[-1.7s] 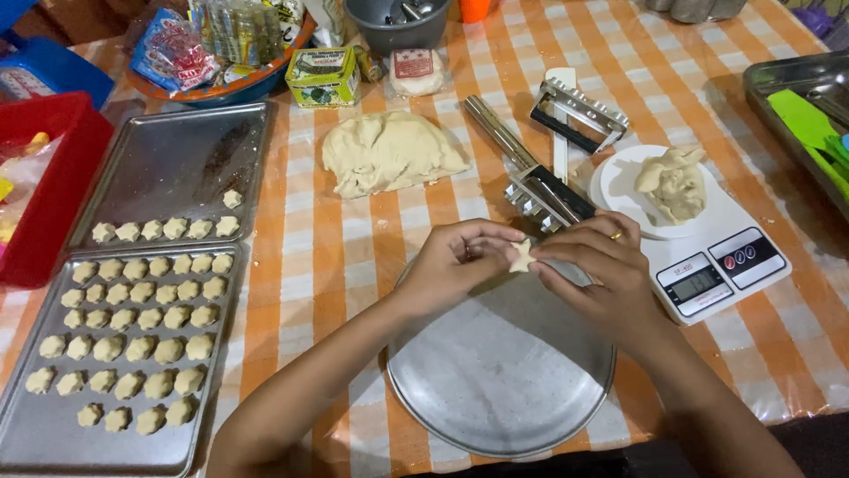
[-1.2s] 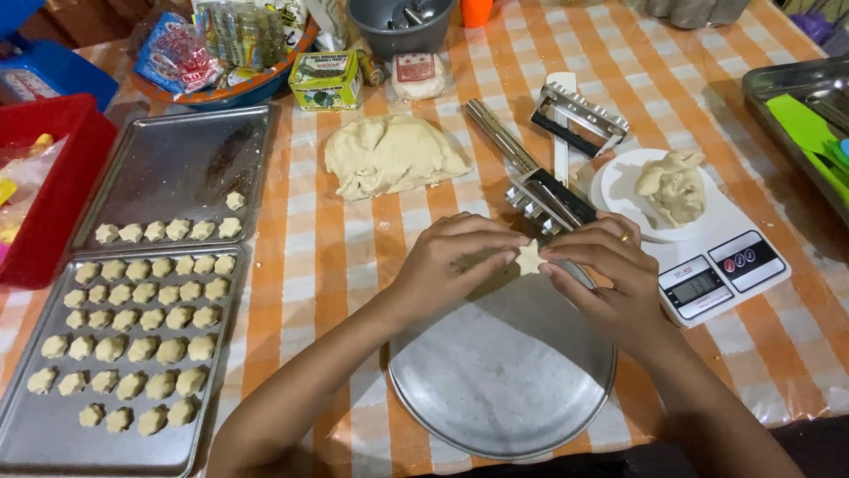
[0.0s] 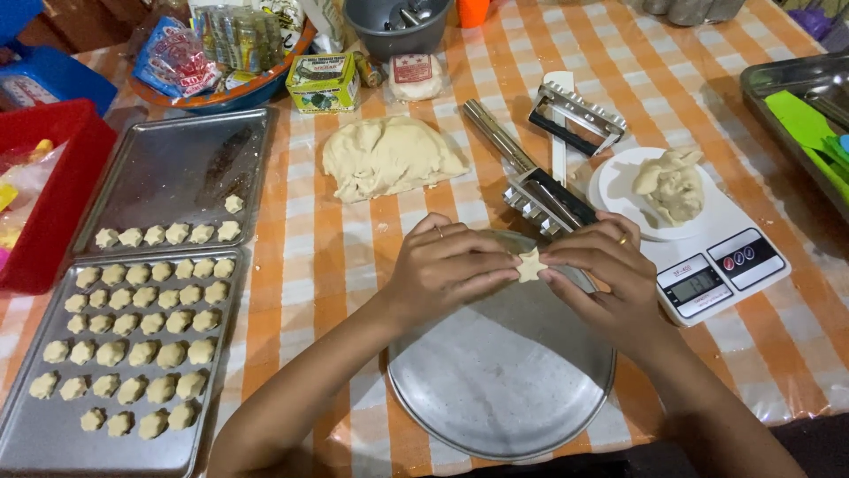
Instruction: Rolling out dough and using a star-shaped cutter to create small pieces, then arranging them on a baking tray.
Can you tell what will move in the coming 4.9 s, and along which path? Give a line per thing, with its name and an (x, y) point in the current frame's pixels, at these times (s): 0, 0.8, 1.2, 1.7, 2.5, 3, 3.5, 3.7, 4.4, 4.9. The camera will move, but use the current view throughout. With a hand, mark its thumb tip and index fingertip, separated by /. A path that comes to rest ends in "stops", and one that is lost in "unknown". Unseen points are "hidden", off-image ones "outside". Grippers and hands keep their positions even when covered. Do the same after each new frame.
small star-shaped dough piece: (529, 266) (520, 264) (463, 202) (191, 202) (202, 207) (208, 210) stops
smaller portion of dough: (669, 186) (669, 186) (669, 186) (669, 186) (669, 186) (680, 178) (689, 172) (760, 171) (512, 314) (514, 329)
left hand: (518, 271)/(516, 268) (518, 278)/(522, 241) (459, 215)/(459, 189) (185, 198)/(182, 200) (217, 181)/(212, 157) (502, 363)/(502, 303) (496, 356)/(499, 308) (496, 357)/(501, 311) (494, 366)/(477, 280) (502, 355)/(514, 298)
right hand: (542, 266)/(539, 261) (530, 270)/(528, 263) (528, 284)/(531, 250) (496, 327)/(494, 313) (497, 321)/(495, 314) (585, 209)/(598, 167) (662, 167)/(684, 151) (804, 152)/(780, 129) (512, 285)/(487, 285) (518, 280)/(499, 242)

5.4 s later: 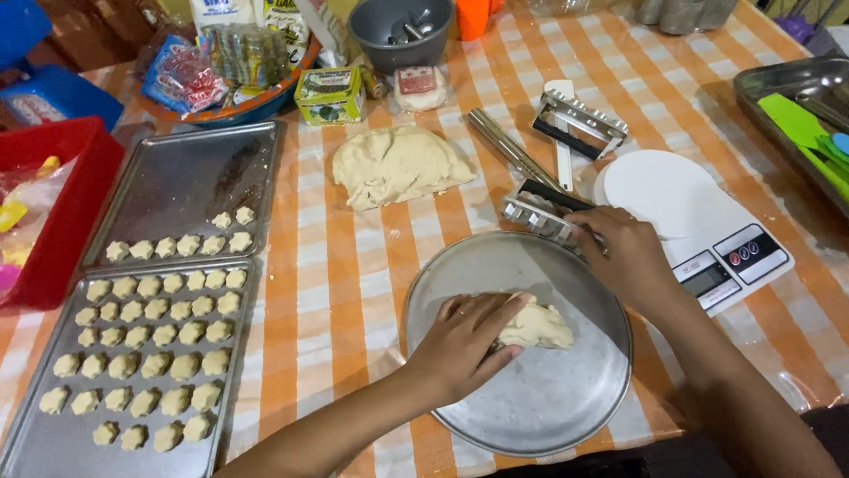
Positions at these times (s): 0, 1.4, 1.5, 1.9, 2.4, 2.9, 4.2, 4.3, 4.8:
metal multi-shape cutter with black handle: (547, 215) (353, 294) (351, 292) (364, 281) stops
steel rolling pin: (533, 173) (533, 173) (533, 173) (535, 176) (560, 197) (542, 301) (534, 367) (531, 351) (522, 323)
left hand: (518, 348)/(525, 299) (517, 351)/(518, 300) (518, 350)/(521, 297) (515, 346)/(519, 296) (511, 357)/(506, 276) (480, 316)/(454, 305) (498, 463)/(462, 370) (494, 430)/(463, 348) (489, 353)/(444, 322)
right hand: (575, 232)/(565, 218) (382, 269)/(377, 260) (386, 273)/(380, 249) (552, 198)/(572, 197) (580, 226)/(605, 230) (605, 318)/(581, 294) (597, 359)/(596, 352) (589, 332)/(596, 331) (553, 285)/(590, 310)

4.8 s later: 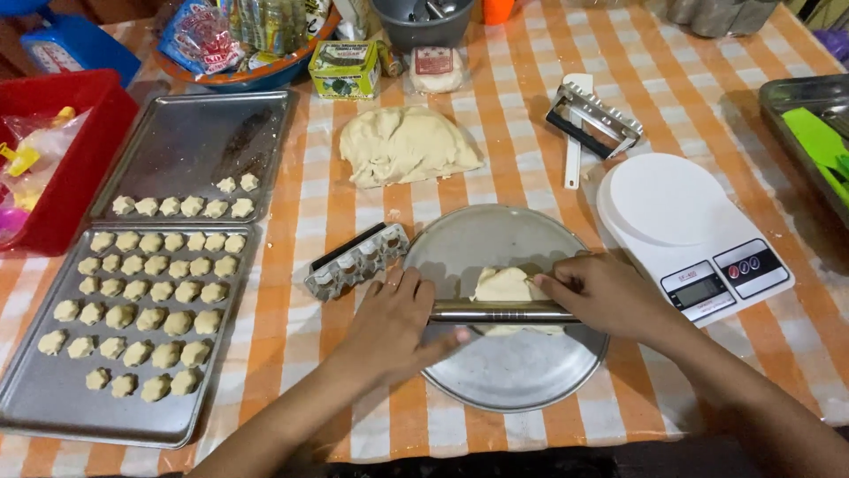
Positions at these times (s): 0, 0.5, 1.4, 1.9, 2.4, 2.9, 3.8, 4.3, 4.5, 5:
steel rolling pin: (504, 312) (507, 292) (502, 246) (494, 226) (493, 244) (502, 279) (527, 271) (537, 260) (513, 250) (524, 253)
left hand: (468, 338)/(430, 305) (459, 284)/(438, 245) (439, 197)/(430, 206) (434, 162)/(429, 172) (444, 213)/(441, 193) (474, 297)/(448, 244) (503, 211)/(484, 190) (515, 163)/(513, 163) (504, 171)/(504, 167) (497, 184)/(492, 180)
right hand: (541, 279)/(575, 308) (526, 244)/(531, 229) (538, 173)/(557, 201) (559, 148)/(565, 166) (544, 155)/(560, 183) (543, 212)/(549, 215) (576, 234)/(573, 222) (573, 228)/(586, 217) (531, 282)/(541, 264) (550, 266)/(558, 256)

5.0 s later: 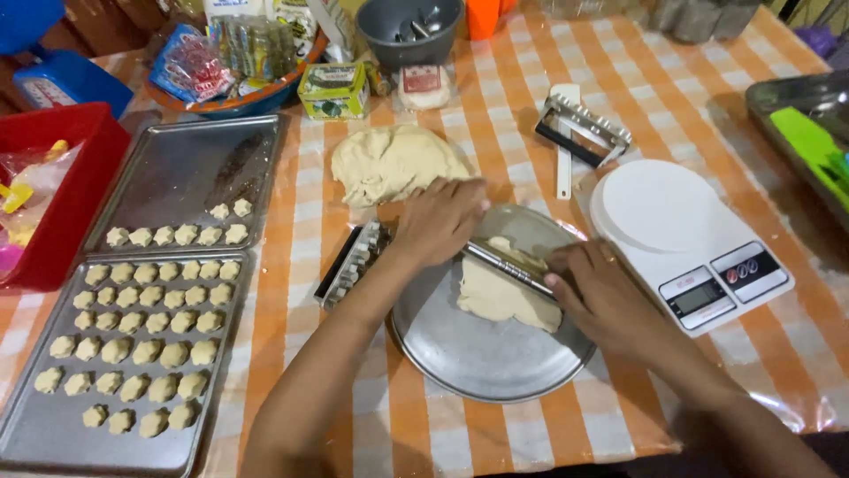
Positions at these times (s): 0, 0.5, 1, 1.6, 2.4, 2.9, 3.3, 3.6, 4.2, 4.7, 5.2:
steel rolling pin: (515, 271) (538, 262) (538, 265) (509, 289) (509, 306) (505, 301) (492, 319) (484, 336) (492, 326) (505, 294) (499, 315)
left hand: (486, 200)/(482, 195) (509, 180)/(504, 175) (508, 179)/(510, 168) (473, 242)/(475, 210) (443, 302)/(443, 241) (481, 257)/(463, 224) (456, 313)/(452, 235) (425, 366)/(425, 274) (444, 349)/(432, 274) (459, 252)/(440, 224) (475, 362)/(431, 288)
right hand: (544, 280)/(552, 269) (586, 242)/(587, 238) (576, 251)/(574, 243) (523, 339)/(513, 284) (536, 330)/(530, 296) (528, 310)/(545, 268) (506, 367)/(516, 299) (502, 398)/(509, 318) (546, 316)/(547, 273) (545, 234)/(553, 212) (526, 269)/(534, 229)

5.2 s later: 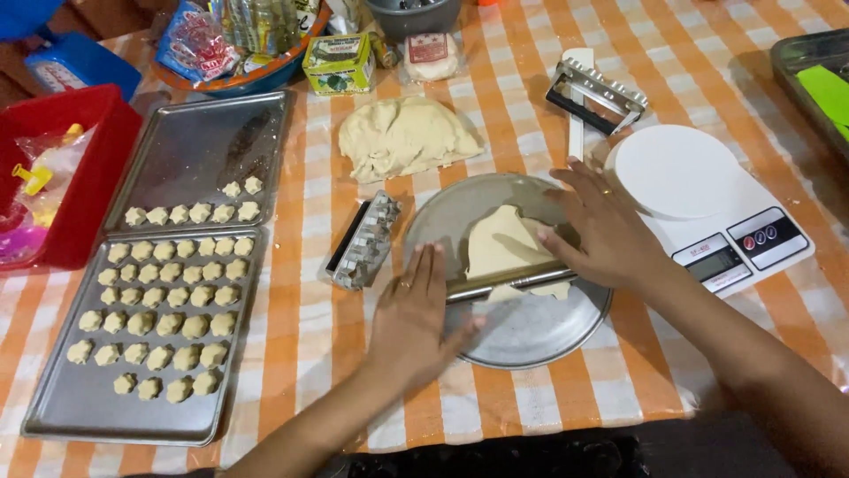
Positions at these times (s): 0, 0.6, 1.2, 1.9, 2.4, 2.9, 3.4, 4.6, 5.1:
steel rolling pin: (508, 281) (511, 330) (526, 333) (516, 285) (518, 302) (508, 284) (493, 261) (459, 256) (479, 256)
left hand: (485, 325)/(440, 255) (534, 435)/(483, 344) (458, 379)/(474, 331) (505, 376)/(455, 298) (506, 399)/(457, 309) (502, 368)/(447, 305) (514, 368)/(450, 293) (434, 319)/(405, 275) (480, 339)/(445, 284)
right hand: (535, 235)/(544, 196) (558, 300)/(547, 242) (587, 295)/(608, 283) (572, 230)/(577, 235) (580, 261)/(592, 257) (518, 211)/(542, 204) (480, 165)/(493, 168) (409, 121)/(422, 124) (407, 133)/(423, 127)

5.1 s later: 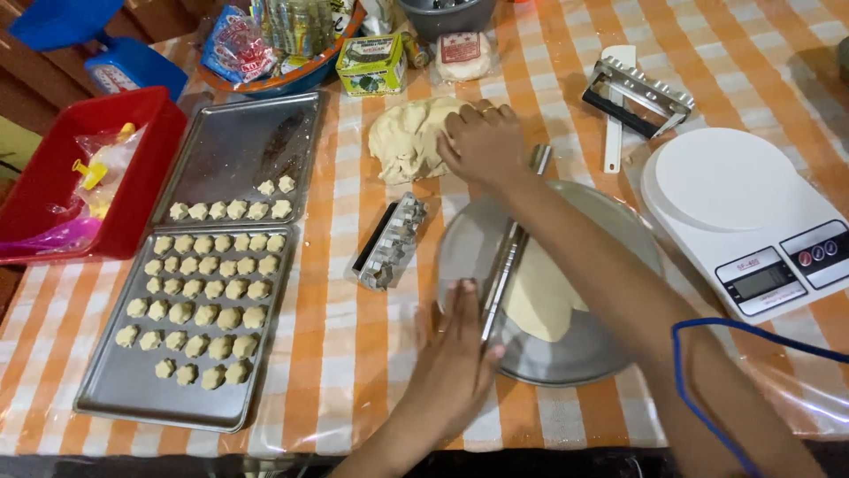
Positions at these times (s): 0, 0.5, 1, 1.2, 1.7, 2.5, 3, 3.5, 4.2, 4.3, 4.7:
steel rolling pin: (508, 259) (530, 250) (539, 233) (509, 225) (508, 220) (507, 247) (516, 258) (532, 299) (539, 290) (543, 293) (555, 278)
round metal pan: (550, 283) (550, 283) (563, 284) (545, 280) (523, 290) stops
left hand: (507, 344)/(472, 286) (472, 320)/(465, 278) (482, 299)/(471, 263) (473, 284)/(457, 257) (455, 278)/(443, 247) (448, 283)/(450, 257) (422, 254)/(438, 249) (485, 295)/(465, 229) (479, 192)/(477, 168) (488, 189)/(480, 165) (508, 164)/(498, 171)
right hand: (439, 133)/(456, 126) (558, 135)/(553, 147) (611, 256)/(614, 223) (587, 257)/(595, 225) (595, 210)/(594, 174) (553, 215)/(576, 202) (585, 276)/(616, 244) (600, 329)/(628, 323) (600, 341)/(613, 323) (597, 344)/(608, 306) (601, 321)/(614, 280)

